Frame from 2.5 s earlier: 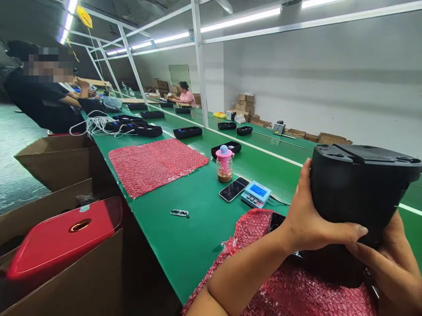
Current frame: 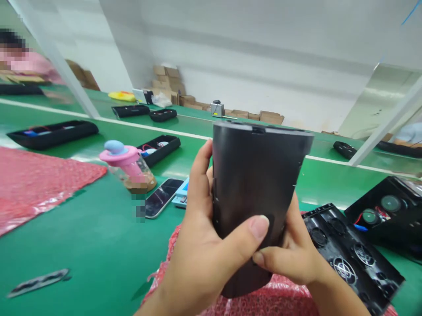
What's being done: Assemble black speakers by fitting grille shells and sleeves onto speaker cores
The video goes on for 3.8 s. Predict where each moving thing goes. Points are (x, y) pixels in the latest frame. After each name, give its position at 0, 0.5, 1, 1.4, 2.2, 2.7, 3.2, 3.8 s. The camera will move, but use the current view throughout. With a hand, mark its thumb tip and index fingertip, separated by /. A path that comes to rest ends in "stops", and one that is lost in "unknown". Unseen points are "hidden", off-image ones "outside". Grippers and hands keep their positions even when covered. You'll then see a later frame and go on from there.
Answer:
left hand: (262, 216)/(212, 146) (266, 205)/(221, 146) (271, 203)/(224, 147) (271, 203)/(224, 146) (267, 203)/(228, 149) (266, 201)/(224, 147) (267, 202)/(227, 150) (267, 203)/(225, 152)
right hand: (255, 257)/(279, 175) (257, 244)/(276, 171) (259, 239)/(275, 169) (259, 240)/(276, 170) (257, 239)/(277, 171) (259, 237)/(276, 169) stops

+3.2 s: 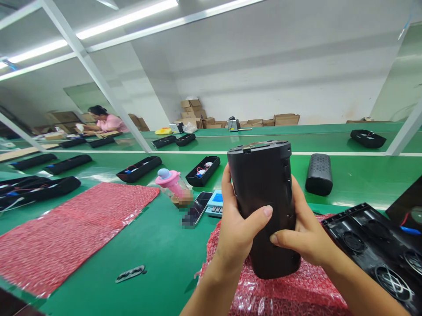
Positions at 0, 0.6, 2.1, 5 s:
assembled black speaker: (264, 208) (264, 208) (265, 205) (305, 183)
black speaker core with two drivers: (203, 170) (203, 170) (203, 170) (182, 265)
left hand: (271, 204)/(235, 164) (270, 205)/(234, 166) (278, 211)/(238, 163) (195, 228)/(176, 253)
right hand: (271, 236)/(284, 173) (272, 236)/(284, 172) (275, 239)/(295, 170) (258, 241)/(269, 243)

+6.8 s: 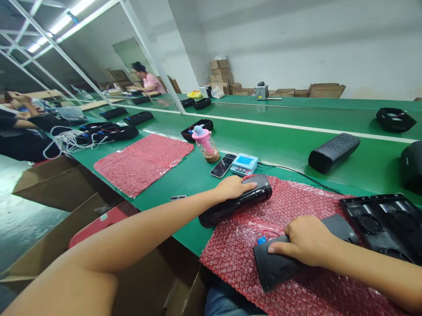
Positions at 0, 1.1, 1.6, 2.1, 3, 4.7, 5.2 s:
black speaker core with two drivers: (303, 252) (296, 256) (293, 258) (288, 256) (298, 259) (301, 266) (292, 242)
left hand: (256, 185)/(243, 193) (233, 202)/(232, 202) (235, 201)/(232, 200) (236, 201)/(233, 200) (234, 202)/(233, 199) (234, 202)/(233, 201) (238, 195)/(233, 200)
right hand: (267, 247)/(293, 245) (298, 249)/(294, 244) (296, 245)/(292, 240) (294, 247)/(290, 237) (298, 244)/(291, 244) (305, 264)/(301, 262) (324, 255)/(318, 258)

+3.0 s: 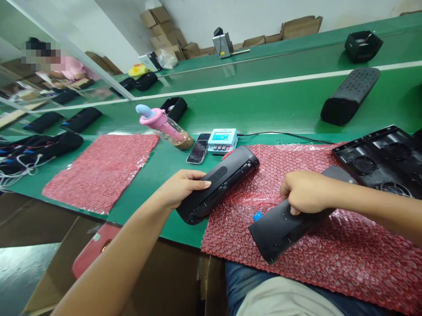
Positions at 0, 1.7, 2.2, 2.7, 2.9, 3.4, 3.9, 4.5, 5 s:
black speaker core with two drivers: (219, 184) (218, 184) (217, 182) (212, 186) (210, 187) (229, 200) (228, 204) stops
black speaker core with two drivers: (298, 218) (302, 224) (290, 204) (290, 208) (290, 208) (290, 208) (290, 208) (290, 216) (296, 239)
black curved grille shell: (376, 176) (376, 176) (376, 176) (373, 165) (391, 168) (310, 223) (302, 224) (300, 214) (297, 211)
left hand: (214, 186)/(215, 183) (215, 186)/(215, 184) (216, 177)/(214, 183) unknown
right hand: (296, 209)/(288, 210) (306, 226)/(302, 225) (324, 210)/(319, 215) (375, 173)/(379, 180) (418, 153)/(411, 163) (335, 213)/(331, 214) (340, 237)/(310, 223) (327, 217)/(271, 209) (320, 213)/(267, 206)

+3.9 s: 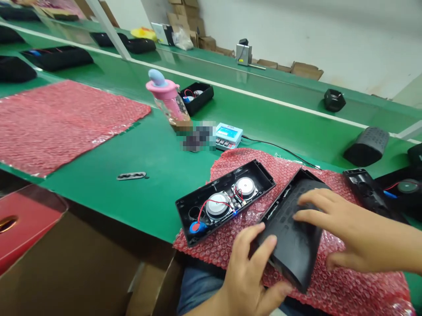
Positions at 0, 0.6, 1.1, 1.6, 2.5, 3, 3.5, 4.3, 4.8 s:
black speaker core with two drivers: (226, 200) (226, 200) (226, 200) (226, 200) (226, 200) (224, 200) (221, 216) (232, 216) (231, 215)
black speaker core with two drivers: (280, 202) (268, 226) (270, 249) (270, 249) (270, 253) (270, 253) (270, 253) (270, 253) hidden
black curved grille shell: (297, 230) (298, 221) (292, 219) stops
black curved grille shell: (373, 195) (373, 195) (373, 195) (373, 195) (326, 143) (253, 62) (205, 188) (224, 199) (229, 196)
left hand: (282, 291)/(271, 243) (284, 291)/(241, 222) (274, 262)/(261, 216) (271, 254)/(258, 217) (212, 230)/(202, 210) (218, 231)/(186, 200) (187, 238)/(153, 216) (198, 238)/(178, 201) (200, 244)/(179, 201)
right hand: (326, 247)/(304, 230) (316, 228)/(271, 212) (310, 224)/(264, 209) (307, 227)/(262, 208) unknown

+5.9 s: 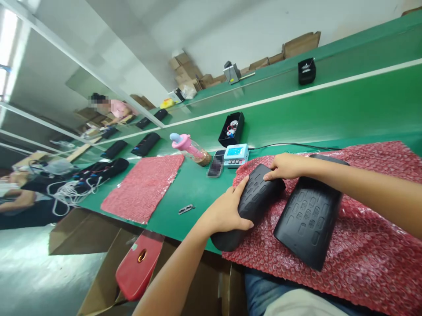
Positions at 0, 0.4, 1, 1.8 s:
black speaker core with two drivers: (254, 215) (226, 183) (271, 121) (283, 129)
black curved grille shell: (252, 200) (206, 183) (260, 35) (274, 33)
left hand: (250, 225)/(246, 176) (223, 194)/(212, 153) (286, 159)/(238, 109) (296, 173)/(231, 122)
right hand: (262, 179)/(275, 179) (265, 155)/(262, 148) (275, 142)/(299, 86) (283, 150)/(290, 107)

